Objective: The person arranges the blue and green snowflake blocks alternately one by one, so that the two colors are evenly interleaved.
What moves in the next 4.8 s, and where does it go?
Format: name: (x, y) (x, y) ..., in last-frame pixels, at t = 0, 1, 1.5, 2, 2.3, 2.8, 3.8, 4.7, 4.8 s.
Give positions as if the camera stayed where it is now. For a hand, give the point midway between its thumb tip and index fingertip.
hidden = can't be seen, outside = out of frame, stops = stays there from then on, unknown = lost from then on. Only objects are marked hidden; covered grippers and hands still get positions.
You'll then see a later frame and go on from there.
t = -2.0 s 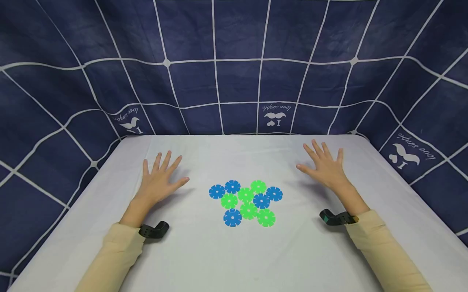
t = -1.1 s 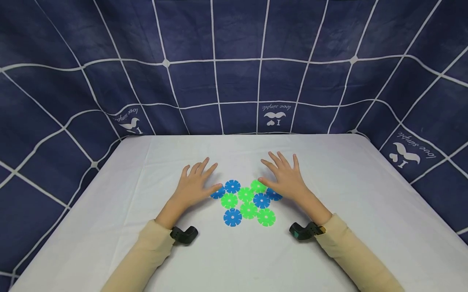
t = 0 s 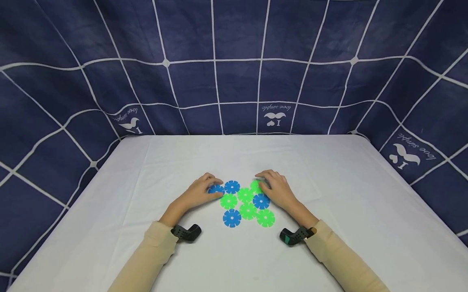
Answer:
blue snowflake block: (216, 191) (216, 189) (216, 189) (216, 188) (215, 185) (199, 172) (190, 175) stops
left hand: (220, 190) (216, 187) (215, 189) (214, 187) (214, 184) (195, 170) (183, 174) stops

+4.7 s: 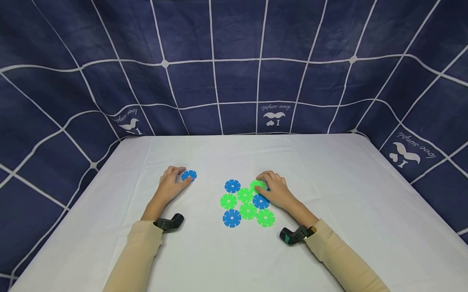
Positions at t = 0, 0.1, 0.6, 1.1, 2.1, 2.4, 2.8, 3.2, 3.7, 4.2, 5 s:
green snowflake block: (258, 187) (258, 187) (258, 186) (257, 185) (257, 185) (257, 184) (254, 179) (233, 173) (216, 171) (208, 173) (207, 174)
right hand: (254, 185) (254, 185) (254, 186) (254, 184) (254, 183) (253, 183) (249, 176) (228, 170) (212, 170) (205, 173) (205, 175)

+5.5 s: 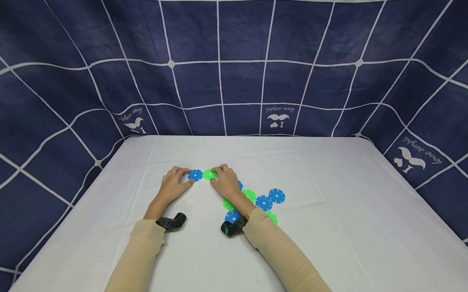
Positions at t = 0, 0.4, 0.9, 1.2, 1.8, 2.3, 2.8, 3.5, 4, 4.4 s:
blue snowflake block: (240, 185) (240, 185) (240, 185) (240, 185) (236, 187) (236, 187) (236, 187) (236, 186) (235, 185) (233, 178)
right hand: (208, 175) (207, 175) (215, 171) (225, 176) (230, 184) (232, 184) (231, 186) (231, 186) (229, 184) (227, 175)

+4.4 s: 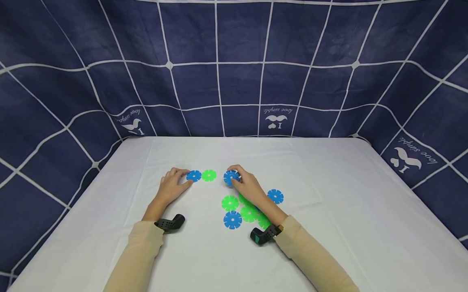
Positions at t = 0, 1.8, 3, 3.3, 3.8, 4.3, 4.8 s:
right hand: (226, 176) (221, 174) (221, 170) (222, 172) (224, 186) (227, 192) (227, 194)

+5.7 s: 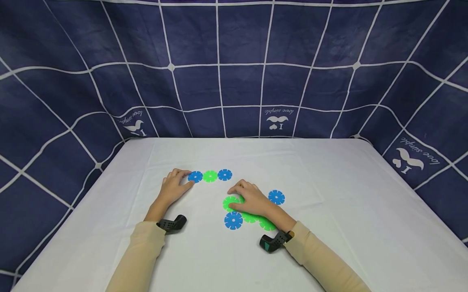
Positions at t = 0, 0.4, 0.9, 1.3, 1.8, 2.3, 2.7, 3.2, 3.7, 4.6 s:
green snowflake block: (231, 204) (231, 203) (231, 202) (233, 199) (239, 181) (241, 172) stops
right hand: (225, 202) (225, 203) (225, 202) (225, 197) (235, 180) (239, 171) (239, 174) stops

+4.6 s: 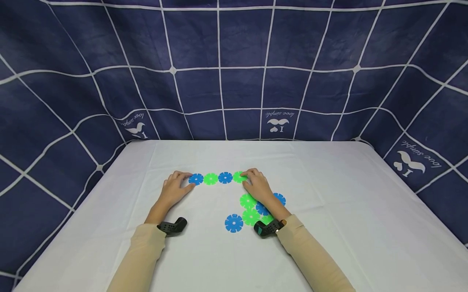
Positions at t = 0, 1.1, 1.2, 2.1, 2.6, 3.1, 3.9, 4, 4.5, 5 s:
blue snowflake block: (234, 223) (234, 223) (234, 223) (234, 223) (233, 223) (231, 223) (232, 223) (232, 223) (234, 216) (246, 193)
right hand: (239, 180) (238, 174) (235, 176) (227, 225) (225, 227) (223, 226) (223, 227) (224, 228) (227, 217) (245, 194)

